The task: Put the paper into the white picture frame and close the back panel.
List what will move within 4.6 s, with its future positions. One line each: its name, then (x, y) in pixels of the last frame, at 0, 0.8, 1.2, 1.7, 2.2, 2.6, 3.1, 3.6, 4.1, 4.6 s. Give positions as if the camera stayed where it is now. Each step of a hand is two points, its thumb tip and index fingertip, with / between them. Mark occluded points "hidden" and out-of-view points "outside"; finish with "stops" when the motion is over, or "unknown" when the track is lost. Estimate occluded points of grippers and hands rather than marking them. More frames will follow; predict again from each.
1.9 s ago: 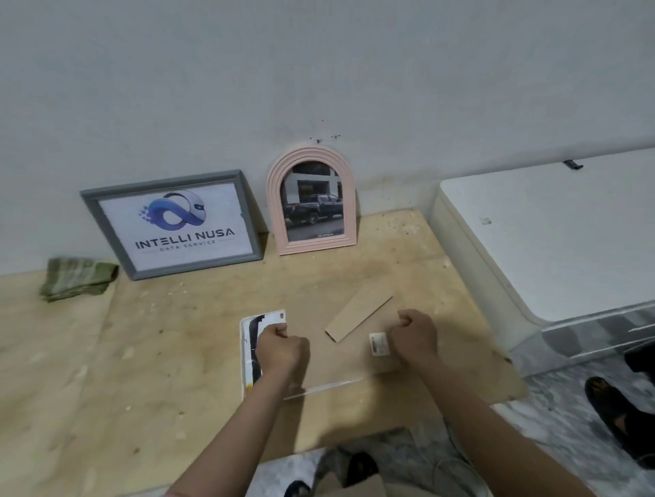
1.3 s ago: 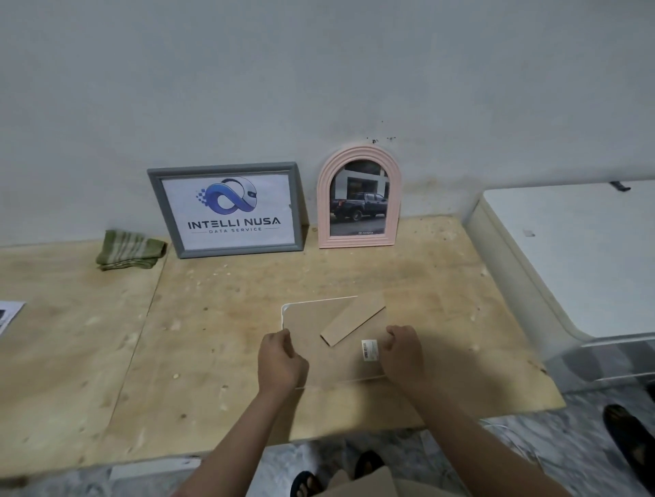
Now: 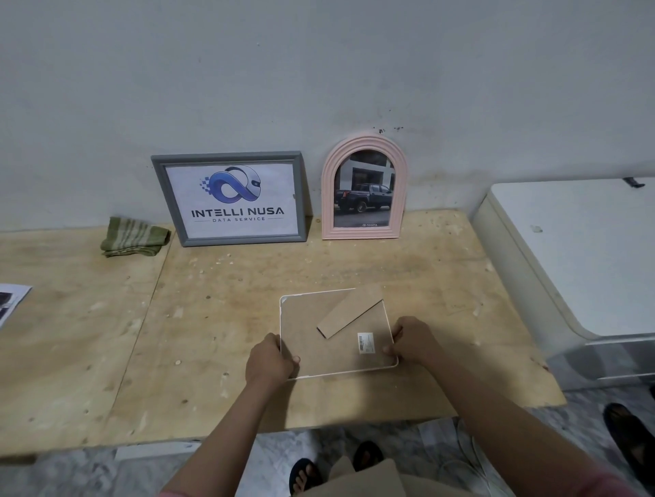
brown back panel with stand: (337, 333) (334, 332) (334, 330) (333, 331) (333, 331) (334, 331) (336, 329) (335, 331) (337, 326) (332, 312)
white picture frame: (337, 334) (337, 334) (337, 334) (337, 334) (337, 334) (337, 334) (337, 334) (337, 334) (333, 331) (325, 317)
left hand: (296, 356)/(281, 349) (310, 356)/(296, 304) (316, 370)/(308, 303) (315, 370)/(308, 301) (315, 370)/(301, 297) (313, 369)/(296, 297) (316, 366)/(296, 296) (316, 365)/(273, 331) (318, 362)/(294, 361) (293, 316)/(294, 332)
right hand: (385, 354)/(395, 339) (355, 352)/(377, 301) (354, 329)/(373, 308) (356, 343)/(380, 325) (346, 331)/(355, 310) (345, 339)/(358, 322) (321, 330)/(322, 316) (328, 333)/(319, 291) (364, 345)/(365, 306) (351, 335)/(362, 294)

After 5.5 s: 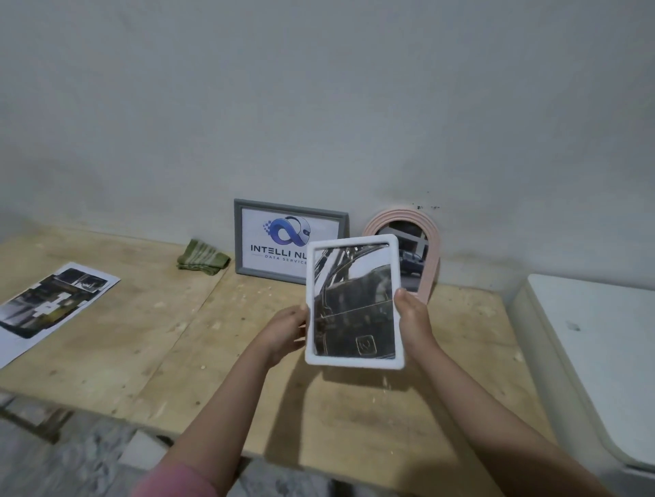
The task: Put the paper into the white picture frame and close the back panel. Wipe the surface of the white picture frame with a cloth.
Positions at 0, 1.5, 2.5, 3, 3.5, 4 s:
white picture frame: (354, 302) (131, 307) (149, 284) (154, 255) (185, 253) (188, 261)
green striped cloth: (203, 257) (203, 257) (122, 250) (155, 285) (203, 229) (194, 291)
left hand: (307, 303)/(321, 317) (80, 319)/(90, 326) (102, 285)/(118, 293) (106, 256)/(113, 271) (138, 250)/(142, 259) (146, 259)/(140, 269)
right hand: (397, 287)/(379, 294) (182, 277)/(191, 273) (160, 258)/(120, 235) (176, 277)/(154, 274) (221, 257)/(206, 220) (200, 288)/(199, 279)

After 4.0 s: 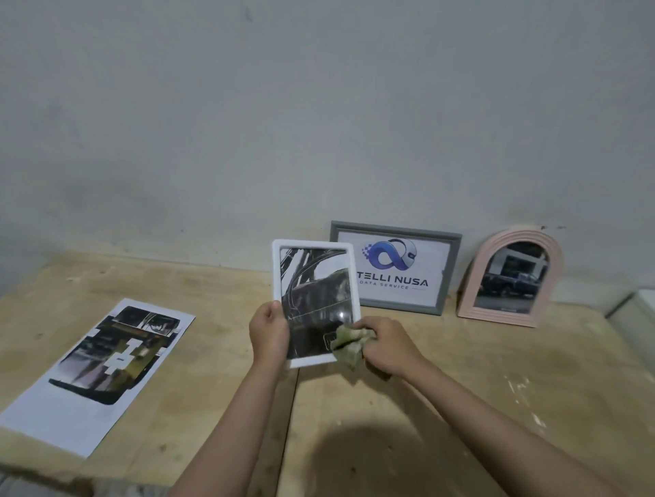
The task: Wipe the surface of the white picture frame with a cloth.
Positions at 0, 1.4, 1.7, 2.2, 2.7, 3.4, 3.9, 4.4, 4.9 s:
white picture frame: (316, 303) (403, 349) (398, 347) (374, 335) (393, 314) (409, 286) (477, 310) (464, 302) (440, 301)
green striped cloth: (350, 344) (365, 297) (363, 288) (398, 286) (419, 258) (454, 314) (505, 246) (439, 310) (449, 346)
left hand: (274, 306)/(279, 321) (359, 326)/(368, 330) (354, 321)/(361, 337) (328, 317)/(337, 336) (344, 302)/(351, 322) (366, 292)/(383, 307) (435, 304)/(442, 315) (415, 292)/(436, 297) (421, 294)/(412, 309)
right hand: (361, 341)/(347, 327) (399, 313)/(357, 284) (396, 310)/(361, 272) (434, 308)/(401, 270) (444, 288)/(420, 238) (478, 339)/(456, 304) (514, 279)/(505, 244) (480, 337)/(440, 320) (488, 352)/(440, 353)

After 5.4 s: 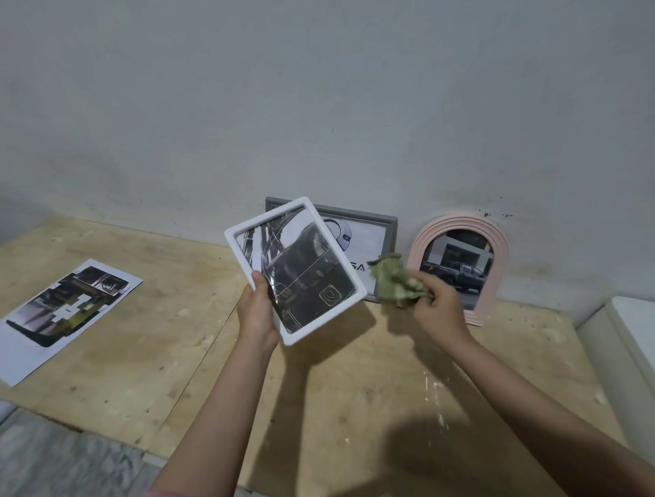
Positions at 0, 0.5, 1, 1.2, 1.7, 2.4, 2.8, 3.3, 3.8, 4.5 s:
white picture frame: (296, 270) (305, 272) (306, 258) (303, 261) (346, 312) (338, 319) (313, 306) (322, 328) (283, 303) (162, 294)
green striped cloth: (395, 281) (368, 284) (325, 320) (337, 330) (310, 238) (301, 350) (357, 326) (335, 268) (345, 328) (255, 277)
left hand: (259, 270)/(277, 275) (274, 275)/(289, 278) (270, 269)/(290, 280) (264, 267)/(283, 267) (322, 293)/(326, 282) (275, 289)/(297, 297) (243, 272)/(266, 288) (255, 277)/(270, 301) (208, 275)/(232, 286) (71, 272)/(100, 290)
right hand: (421, 302)/(400, 271) (385, 291)/(383, 270) (312, 345)/(320, 321) (337, 347)/(335, 325) (319, 260)/(312, 238) (332, 360)/(302, 351) (381, 333)/(359, 322) (358, 288)/(338, 270) (356, 341)/(344, 331) (249, 280)/(249, 275)

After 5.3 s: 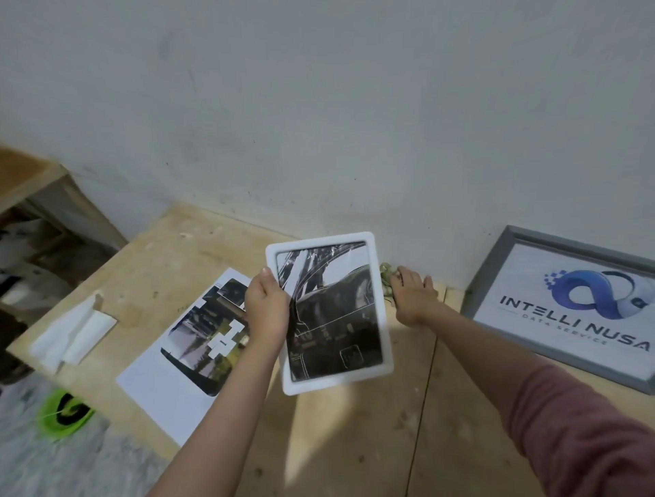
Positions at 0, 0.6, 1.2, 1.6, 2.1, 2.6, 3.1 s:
white picture frame: (329, 312) (377, 302) (646, 377) outside outside outside outside
left hand: (262, 267)/(277, 290) (303, 250)/(321, 274) (550, 357)/(570, 363) outside outside outside outside
right hand: (407, 306)/(392, 271) (430, 265)/(398, 289) outside outside outside outside outside

